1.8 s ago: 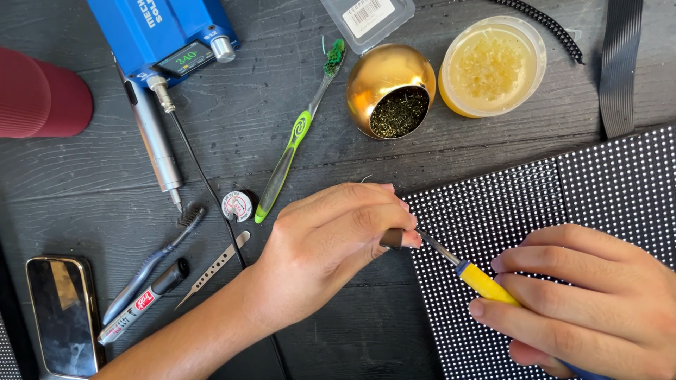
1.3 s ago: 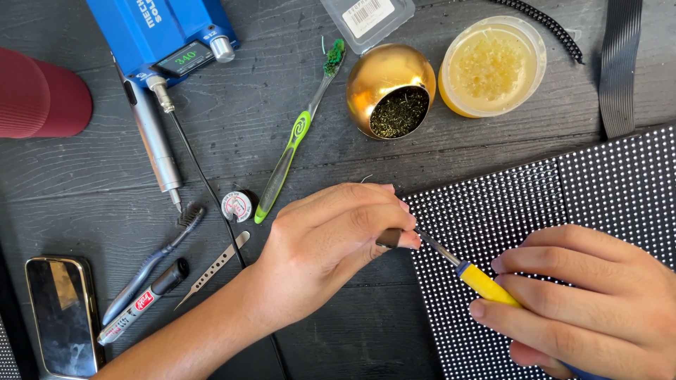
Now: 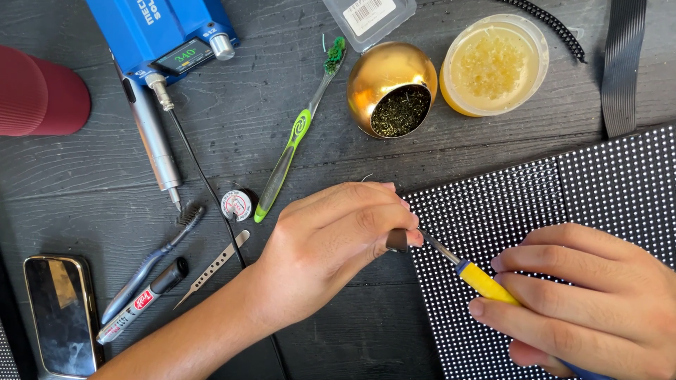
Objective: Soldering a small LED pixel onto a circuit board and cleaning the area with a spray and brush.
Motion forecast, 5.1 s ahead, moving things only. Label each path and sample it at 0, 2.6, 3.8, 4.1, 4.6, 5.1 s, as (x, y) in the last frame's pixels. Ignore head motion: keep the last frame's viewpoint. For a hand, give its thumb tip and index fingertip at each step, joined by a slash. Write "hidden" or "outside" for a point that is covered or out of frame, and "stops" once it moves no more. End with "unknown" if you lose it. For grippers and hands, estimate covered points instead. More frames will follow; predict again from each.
yellow and blue soldering iron: (493, 288) (492, 290) (535, 290) (549, 297) outside outside
black curved tweezers: (397, 237) (400, 238) (405, 238) (375, 228) outside outside
left hand: (410, 238)/(413, 231) (402, 239)/(414, 237) (410, 245)/(415, 237) (409, 251)/(402, 234) outside unknown
right hand: (514, 353)/(478, 305) (512, 371)/(477, 304) (548, 364)/(503, 307) (550, 347)/(511, 303) outside outside

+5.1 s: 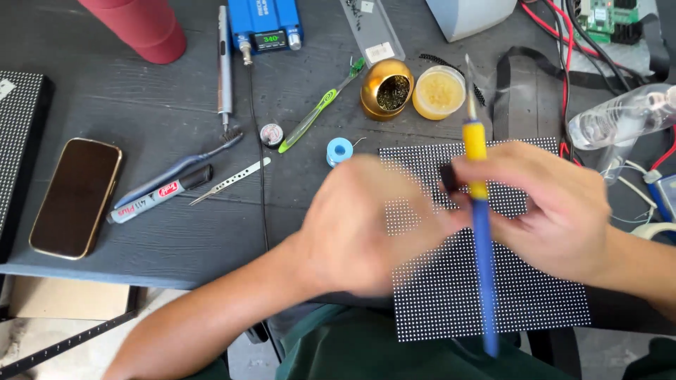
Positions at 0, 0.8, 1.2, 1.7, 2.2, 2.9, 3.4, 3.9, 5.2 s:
yellow and blue soldering iron: (478, 190) (339, 180) (358, 196) (363, 187) (367, 192) (368, 190) (371, 189) (369, 186) (369, 183)
black curved tweezers: (450, 177) (403, 125) (410, 111) (407, 121) (404, 124) (403, 127) stops
left hand: (470, 245)/(428, 227) (334, 232)/(337, 231) (350, 215)/(372, 206) (367, 200)/(370, 188) (369, 207)/(373, 190) (373, 202)/(377, 188) (375, 202)/(379, 189) (372, 199)/(379, 188) (368, 196)/(380, 189)
right hand: (454, 208)/(455, 171) (403, 126)/(398, 122) (401, 122)/(394, 111) (400, 132)/(391, 124) (398, 134)/(387, 127) stops

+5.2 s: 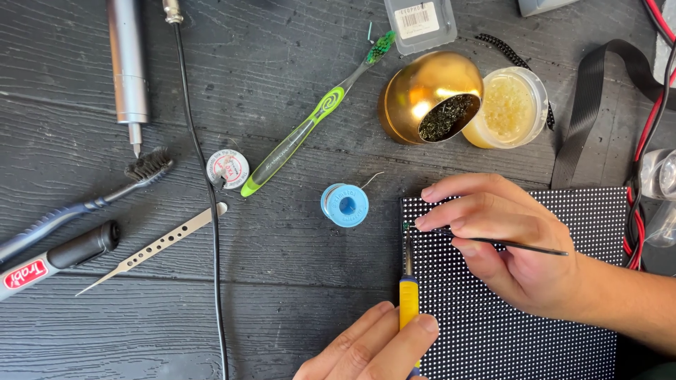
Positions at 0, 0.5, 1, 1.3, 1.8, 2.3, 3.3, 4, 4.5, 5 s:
yellow and blue soldering iron: (409, 312) (408, 312) (408, 312) (409, 311) (407, 311) (382, 321) outside outside (526, 321) (502, 317)
black curved tweezers: (492, 241) (492, 240) (492, 240) (492, 240) (491, 240) (493, 240) outside outside (395, 209) (398, 224)
left hand: (418, 366)/(424, 317) (417, 368)/(423, 317) (415, 362)/(424, 318) (418, 368)/(423, 316) (414, 366)/(424, 319) (387, 367)/(392, 330) outside outside/(471, 372) (430, 229)/(427, 204) (429, 235)/(433, 202)
right hand: (472, 244)/(461, 231) (471, 243)/(463, 231) (472, 243)/(462, 232) (473, 242)/(462, 233) (472, 243)/(463, 234) (470, 244)/(464, 231) outside outside outside (490, 367)/(479, 325)

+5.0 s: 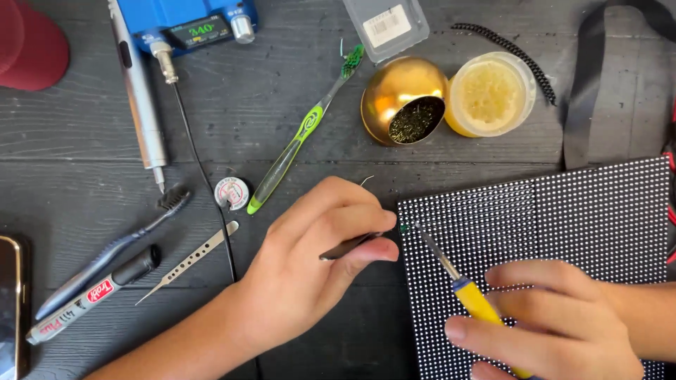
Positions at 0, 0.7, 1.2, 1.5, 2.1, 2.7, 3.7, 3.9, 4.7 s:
yellow and blue soldering iron: (486, 316) (470, 297) (465, 295) (465, 294) (468, 292) (473, 290) (474, 289) (474, 288) (469, 295)
black curved tweezers: (357, 242) (367, 233) (375, 244) (377, 248) (385, 252) (389, 250) stops
left hand: (386, 249)/(388, 218) (387, 241)/(383, 205) (395, 239)/(397, 218) (400, 242)/(398, 224) (386, 230)/(408, 230) (385, 230)/(411, 227) (386, 228)/(412, 227) (388, 228)/(413, 227) (393, 228)/(415, 227)
right hand: (474, 364)/(463, 324) (479, 336)/(464, 320) (471, 328)/(463, 319) (475, 333)/(461, 318) (481, 332)/(469, 316) (481, 337)/(495, 333) (476, 329)/(515, 336) (475, 324)/(514, 336) (473, 336)/(467, 317)

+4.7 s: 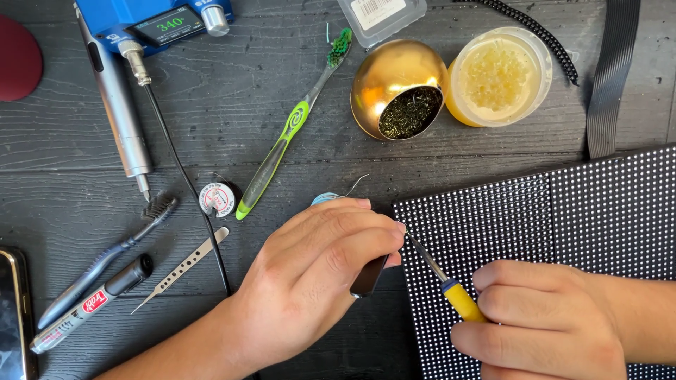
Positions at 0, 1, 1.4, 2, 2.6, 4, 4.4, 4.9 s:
black curved tweezers: (373, 270) (373, 271) (374, 271) (374, 272) (372, 272) (367, 230) stops
left hand: (376, 244)/(400, 244) (382, 245)/(402, 246) (380, 246)/(399, 246) (376, 244)/(400, 248) (380, 247)/(399, 248) (369, 217)/(392, 209) (386, 223)/(388, 220) (387, 223)/(389, 219)
right hand: (473, 358)/(468, 335) (476, 363)/(465, 336) (478, 365)/(467, 339) (474, 361)/(463, 337) (472, 359)/(500, 352) (475, 359)/(504, 360) (477, 369)/(510, 364) (466, 355)/(505, 358)

